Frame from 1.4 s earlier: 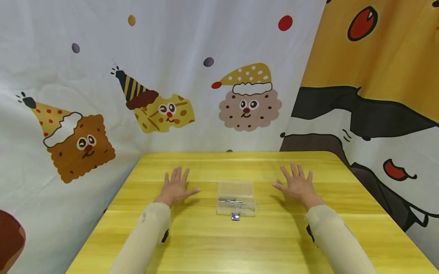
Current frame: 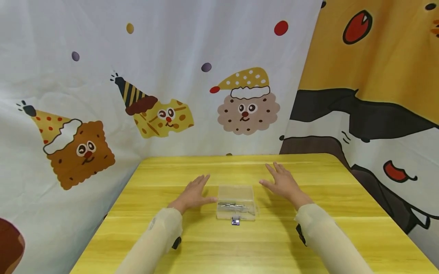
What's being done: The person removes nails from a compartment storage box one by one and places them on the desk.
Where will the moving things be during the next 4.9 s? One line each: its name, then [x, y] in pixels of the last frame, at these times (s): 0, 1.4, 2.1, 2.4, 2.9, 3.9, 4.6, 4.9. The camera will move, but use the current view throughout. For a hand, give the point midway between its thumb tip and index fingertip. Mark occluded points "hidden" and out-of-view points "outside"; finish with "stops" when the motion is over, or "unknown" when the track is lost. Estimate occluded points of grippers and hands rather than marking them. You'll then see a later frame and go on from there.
left hand: [214, 187] [221, 206] stops
right hand: [266, 173] [247, 198] [242, 199] [239, 202] [235, 205] stops

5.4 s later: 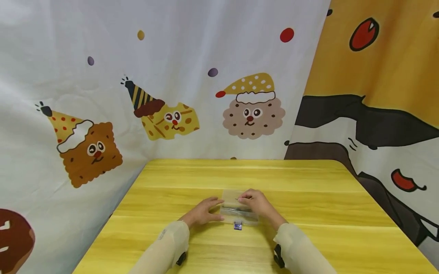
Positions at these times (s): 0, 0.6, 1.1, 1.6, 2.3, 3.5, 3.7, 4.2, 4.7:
silver metal nail: [241, 200] [269, 202] [274, 209] stops
right hand: [240, 201] [268, 204] [272, 208] [273, 211] [273, 207] [269, 199] [262, 197] [242, 200] [235, 203]

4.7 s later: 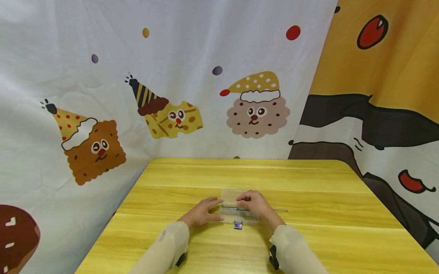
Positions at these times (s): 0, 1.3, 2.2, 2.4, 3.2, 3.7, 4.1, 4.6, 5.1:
silver metal nail: hidden hidden hidden [236, 209] [238, 204] [244, 197] [255, 195] [270, 195] [277, 201]
right hand: [238, 203] [237, 209] [238, 211] [238, 210] [239, 205] [243, 198] [254, 195] [269, 197] [275, 201]

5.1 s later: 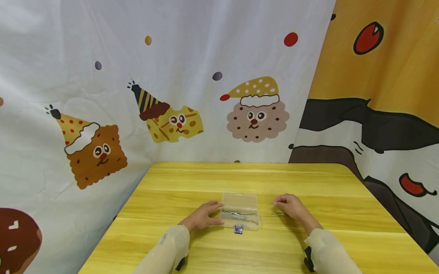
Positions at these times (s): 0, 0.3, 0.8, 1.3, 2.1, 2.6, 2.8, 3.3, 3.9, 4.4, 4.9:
right hand: [276, 205] [277, 208] [277, 210] [277, 207] [274, 202] [269, 199] [265, 199] [255, 199] [243, 204] [238, 209] [237, 212]

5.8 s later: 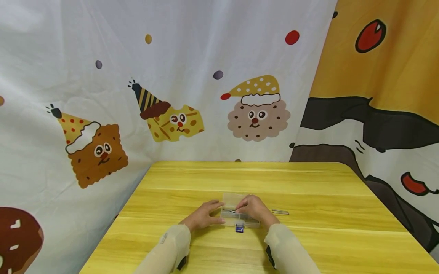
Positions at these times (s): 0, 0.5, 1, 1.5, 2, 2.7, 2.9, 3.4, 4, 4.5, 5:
silver metal nail: hidden [236, 211] [237, 211] [240, 203] [259, 200] [282, 205] [282, 206] [280, 208] stops
right hand: [237, 212] [237, 214] [238, 212] [239, 204] [260, 201] [284, 207] [283, 207] [281, 209] [282, 209] [279, 205] [269, 201]

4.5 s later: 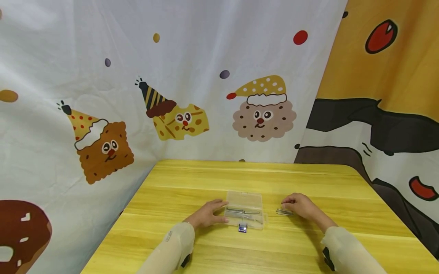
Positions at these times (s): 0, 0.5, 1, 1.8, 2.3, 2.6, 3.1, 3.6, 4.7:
right hand: [284, 206] [273, 201] [258, 200] [244, 209] [243, 212] stops

